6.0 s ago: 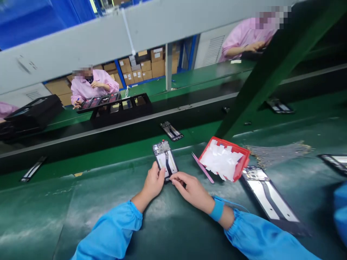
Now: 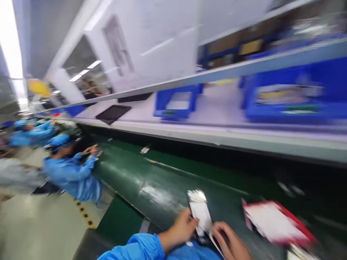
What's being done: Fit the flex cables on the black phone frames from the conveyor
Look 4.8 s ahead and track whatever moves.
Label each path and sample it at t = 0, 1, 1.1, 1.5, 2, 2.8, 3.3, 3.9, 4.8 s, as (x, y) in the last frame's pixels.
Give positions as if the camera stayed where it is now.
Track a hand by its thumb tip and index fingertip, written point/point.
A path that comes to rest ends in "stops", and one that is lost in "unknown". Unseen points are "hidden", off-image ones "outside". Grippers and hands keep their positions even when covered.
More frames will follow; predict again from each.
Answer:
black phone frame with flex cable: (200, 214) (213, 221) (215, 226) (223, 229) (229, 226) (233, 235) (234, 237) (231, 233) (220, 224)
left hand: (205, 220)/(200, 212) (201, 208)/(203, 206) (206, 216)/(203, 202) (213, 220)/(207, 201) (215, 215)/(209, 202) (225, 232)/(213, 210) (223, 229)/(214, 214) (219, 218)/(211, 208) (207, 215)/(201, 206)
right hand: (216, 226)/(213, 229) (232, 229)/(221, 226) (236, 231)/(225, 230) (245, 233)/(236, 235) (243, 231)/(236, 230) (233, 236)/(228, 229) (233, 238)/(224, 227) (232, 237)/(222, 226) (248, 238)/(248, 221)

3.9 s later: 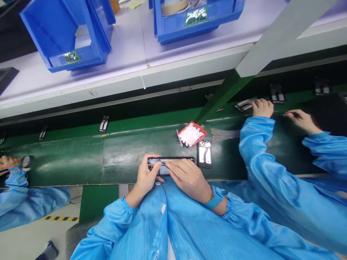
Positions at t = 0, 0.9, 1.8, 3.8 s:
black phone frame with flex cable: (170, 166) (163, 162) (173, 162) (153, 126)
left hand: (161, 161)/(156, 156) (153, 164)/(149, 159) (162, 166)/(156, 160) unknown
right hand: (171, 169)/(164, 166) (180, 161)/(178, 150) (167, 164)/(176, 150) (150, 126)/(151, 128)

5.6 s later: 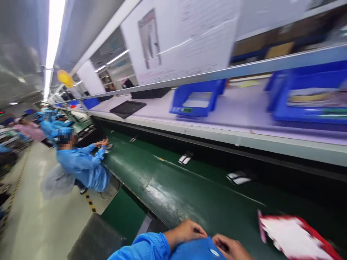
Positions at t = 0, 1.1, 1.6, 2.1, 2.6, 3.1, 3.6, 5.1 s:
black phone frame with flex cable: (185, 157) (185, 157) (185, 157) (185, 157) (185, 157) (205, 148) (216, 158) (212, 175)
left hand: (213, 238)/(208, 240) (200, 221)/(197, 227) (213, 236)/(212, 229) (212, 253)/(213, 252) (204, 208)/(200, 204) (207, 165)/(201, 156) (212, 174)/(210, 175) (202, 193)/(199, 187)
right hand: (212, 243)/(213, 246) (205, 228)/(202, 227) (217, 233)/(218, 238) outside (213, 239)/(222, 248) (225, 238)/(224, 250) (225, 204)/(223, 206) (247, 203)/(243, 208)

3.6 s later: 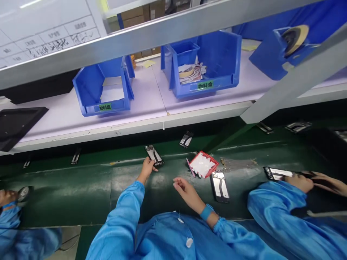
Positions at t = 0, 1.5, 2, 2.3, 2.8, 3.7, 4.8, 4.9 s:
black phone frame with flex cable: (154, 155) (156, 186) (151, 187) (148, 195) (147, 196) (148, 200) (148, 194) (145, 195)
left hand: (157, 159)/(156, 159) (158, 187)/(153, 180) (156, 188)/(153, 182) (148, 189)/(151, 184) (154, 194)/(149, 187) (155, 197)/(153, 189) (152, 195)/(145, 182) (151, 196)/(144, 182)
right hand: (174, 182)/(173, 182) (183, 172)/(183, 175) (168, 195)/(160, 183) (162, 194)/(159, 189) (158, 195)/(154, 192) (160, 199)/(152, 195) (173, 185)/(172, 172) (173, 185)/(172, 172)

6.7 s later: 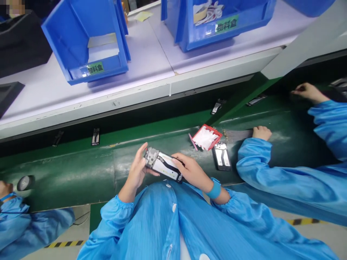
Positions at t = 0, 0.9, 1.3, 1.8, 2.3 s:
black phone frame with flex cable: (163, 165) (163, 174) (164, 173) (165, 177) (165, 178)
left hand: (151, 160)/(151, 149) (165, 163)/(162, 158) (163, 159)/(160, 154) (162, 164)/(159, 154) (162, 166)/(160, 156)
right hand: (173, 160)/(169, 163) (166, 165)/(161, 160) (164, 159)/(158, 153) (167, 158)/(159, 153) (163, 162)/(159, 153)

